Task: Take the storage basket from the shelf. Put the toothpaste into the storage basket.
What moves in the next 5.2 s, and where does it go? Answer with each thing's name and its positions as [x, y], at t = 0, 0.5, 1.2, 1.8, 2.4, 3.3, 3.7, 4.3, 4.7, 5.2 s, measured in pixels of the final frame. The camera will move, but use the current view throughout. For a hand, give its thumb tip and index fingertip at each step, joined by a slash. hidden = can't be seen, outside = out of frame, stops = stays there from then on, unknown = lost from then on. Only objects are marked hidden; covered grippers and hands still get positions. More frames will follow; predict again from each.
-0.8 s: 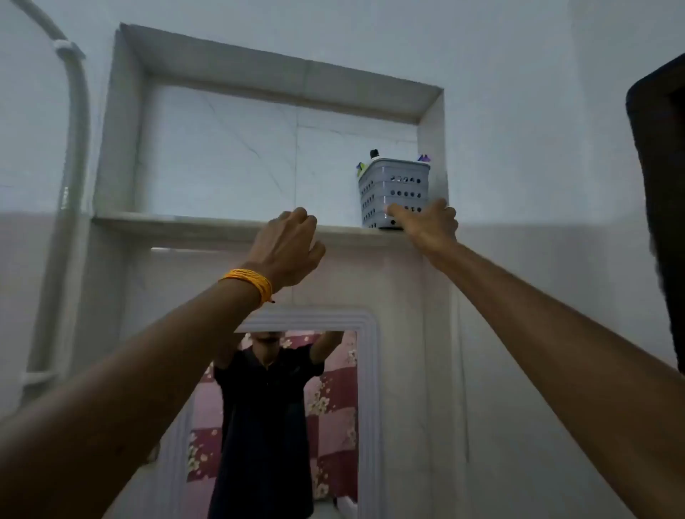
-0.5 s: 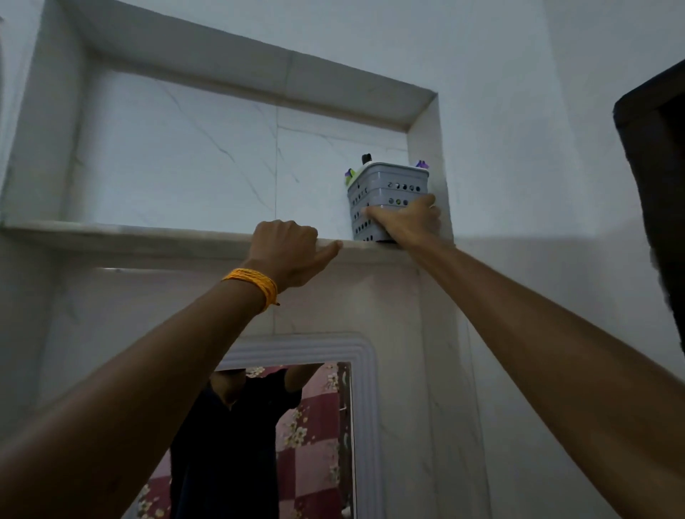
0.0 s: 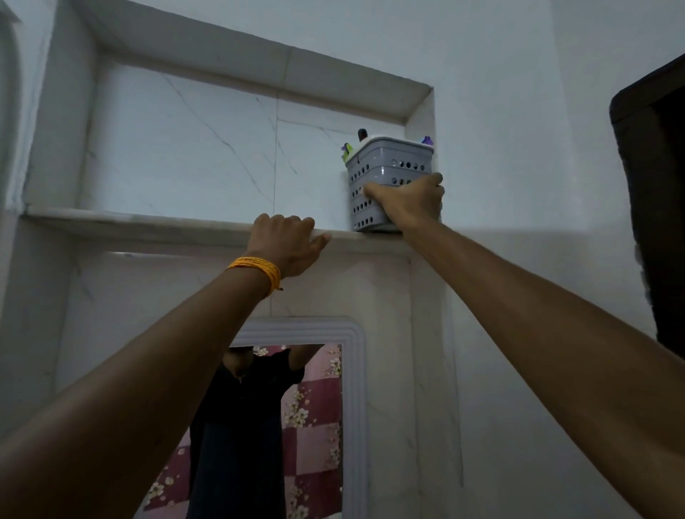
grey perforated storage basket: [389, 184] [419, 270] outside outside outside outside outside outside outside outside
left hand: [328, 234]/[300, 236] [320, 356]/[312, 315] outside outside outside outside outside outside outside outside
right hand: [363, 188]/[421, 181] [386, 283]/[449, 259] outside outside outside outside outside outside outside outside

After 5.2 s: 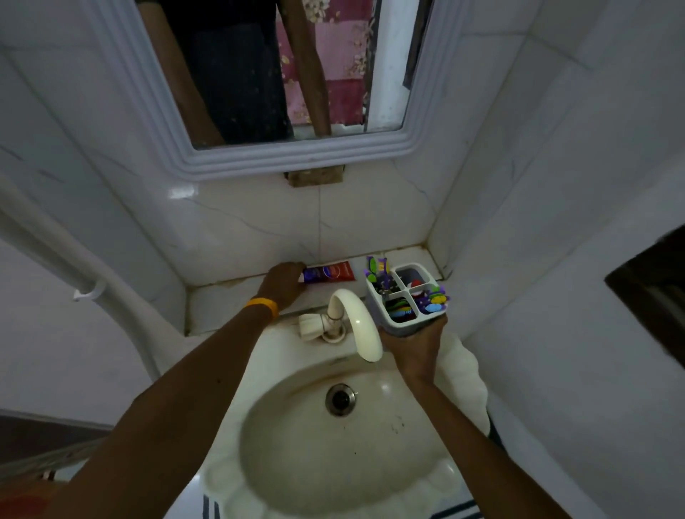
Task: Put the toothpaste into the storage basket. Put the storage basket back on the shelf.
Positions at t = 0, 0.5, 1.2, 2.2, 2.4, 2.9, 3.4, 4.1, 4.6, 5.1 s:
grey perforated storage basket: [406, 301] [405, 300] [410, 305] [411, 300] [410, 297] [409, 298] [433, 253] outside hidden hidden
purple and red toothpaste tube with white cap: [323, 274] [366, 218] [407, 308] [410, 304] [405, 302] [405, 304] [441, 241] hidden hidden hidden
left hand: [307, 286]/[305, 272] [363, 191]/[343, 197] [420, 287]/[393, 273] [412, 295]/[400, 280] [404, 294]/[388, 285] [401, 289]/[394, 284] [378, 181]/[363, 175] outside unknown
right hand: [372, 332]/[423, 301] [373, 334]/[424, 299] [376, 323]/[425, 298] [374, 320]/[426, 292] [372, 320]/[426, 292] [374, 322]/[427, 295] [402, 276]/[454, 240] outside unknown

